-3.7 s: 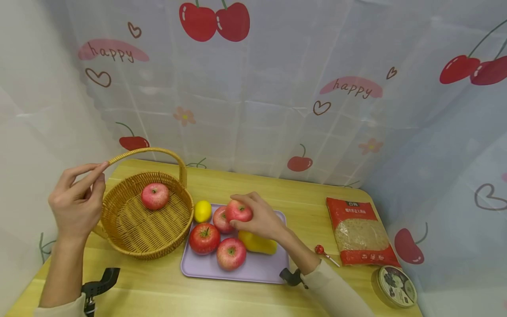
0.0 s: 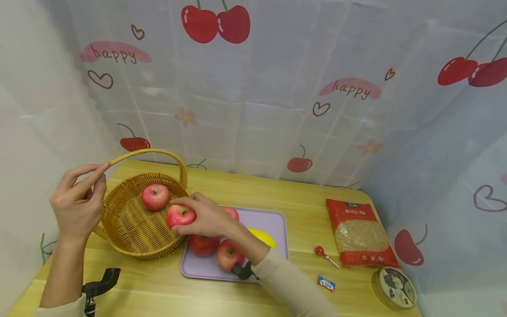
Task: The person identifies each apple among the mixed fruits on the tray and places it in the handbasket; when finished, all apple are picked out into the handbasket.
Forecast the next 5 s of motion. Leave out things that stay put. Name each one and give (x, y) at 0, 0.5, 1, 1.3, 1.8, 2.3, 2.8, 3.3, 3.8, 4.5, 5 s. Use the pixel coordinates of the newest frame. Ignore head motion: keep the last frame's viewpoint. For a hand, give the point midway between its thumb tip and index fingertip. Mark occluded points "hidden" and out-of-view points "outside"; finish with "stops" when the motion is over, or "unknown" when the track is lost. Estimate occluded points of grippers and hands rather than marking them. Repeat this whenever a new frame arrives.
red apple: (181, 217) (176, 221) (172, 222) (169, 221) (161, 221) (154, 222) (152, 217) (153, 211) (150, 214) (152, 215) (137, 217)
right hand: (173, 217) (169, 221) (165, 221) (162, 218) (155, 218) (147, 218) (145, 213) (147, 207) (144, 210) (144, 212) (137, 210)

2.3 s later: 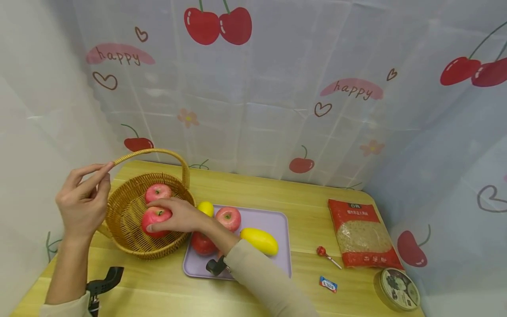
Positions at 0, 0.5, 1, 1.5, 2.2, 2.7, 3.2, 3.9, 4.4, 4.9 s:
red apple: (157, 221) (155, 217) (156, 210) (153, 214) (155, 215) (140, 217) (127, 215) stops
right hand: (150, 217) (148, 212) (150, 206) (147, 209) (147, 211) (140, 210) (133, 210) (133, 208) (133, 208) (141, 210)

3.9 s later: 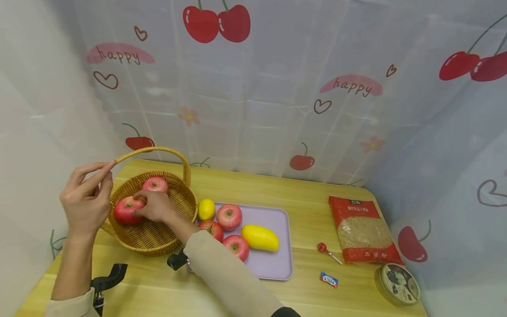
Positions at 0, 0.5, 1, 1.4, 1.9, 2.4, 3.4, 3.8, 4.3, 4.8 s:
right hand: (135, 206) (135, 205) (143, 207) (164, 211) (199, 215) (217, 218) (226, 215) stops

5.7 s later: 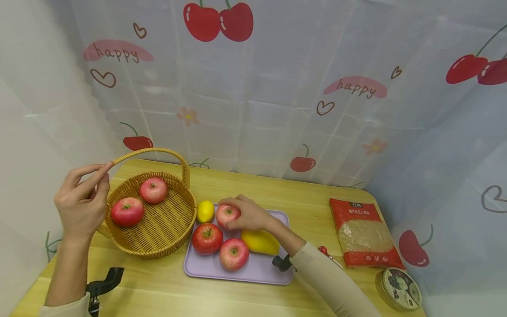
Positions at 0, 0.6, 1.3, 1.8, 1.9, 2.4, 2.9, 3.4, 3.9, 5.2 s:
pale pink-red apple: (228, 216) (227, 214) (227, 216) (226, 215) (225, 214) (220, 214) (214, 211) (203, 210) (190, 214) (175, 217)
right hand: (224, 216) (224, 214) (223, 216) (220, 215) (220, 214) (216, 213) (210, 209) (198, 209) (186, 213) (170, 215)

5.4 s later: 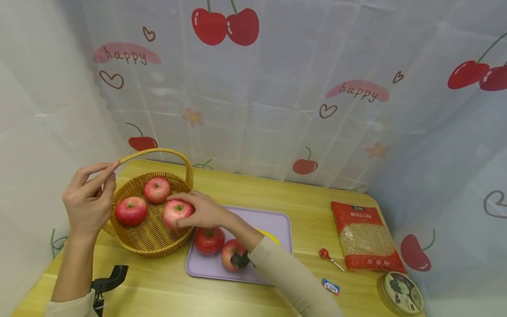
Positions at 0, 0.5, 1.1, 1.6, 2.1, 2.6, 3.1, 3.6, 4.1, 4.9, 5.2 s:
pale pink-red apple: (178, 214) (176, 211) (174, 205) (171, 201) (169, 197) (166, 198) (167, 202) (168, 205) (169, 203) (171, 198) (171, 198)
right hand: (173, 212) (171, 208) (169, 203) (166, 198) (165, 194) (163, 196) (164, 199) (166, 198) (165, 202) (169, 197) (169, 197)

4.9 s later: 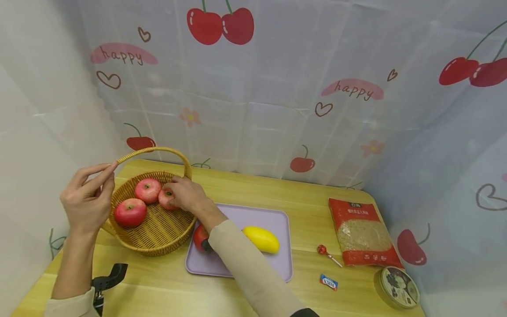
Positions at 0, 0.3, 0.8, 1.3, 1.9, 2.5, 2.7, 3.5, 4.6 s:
right hand: (167, 197) (168, 197) (167, 198) (170, 201) (176, 218) (206, 234) (217, 240) (228, 259) (226, 265)

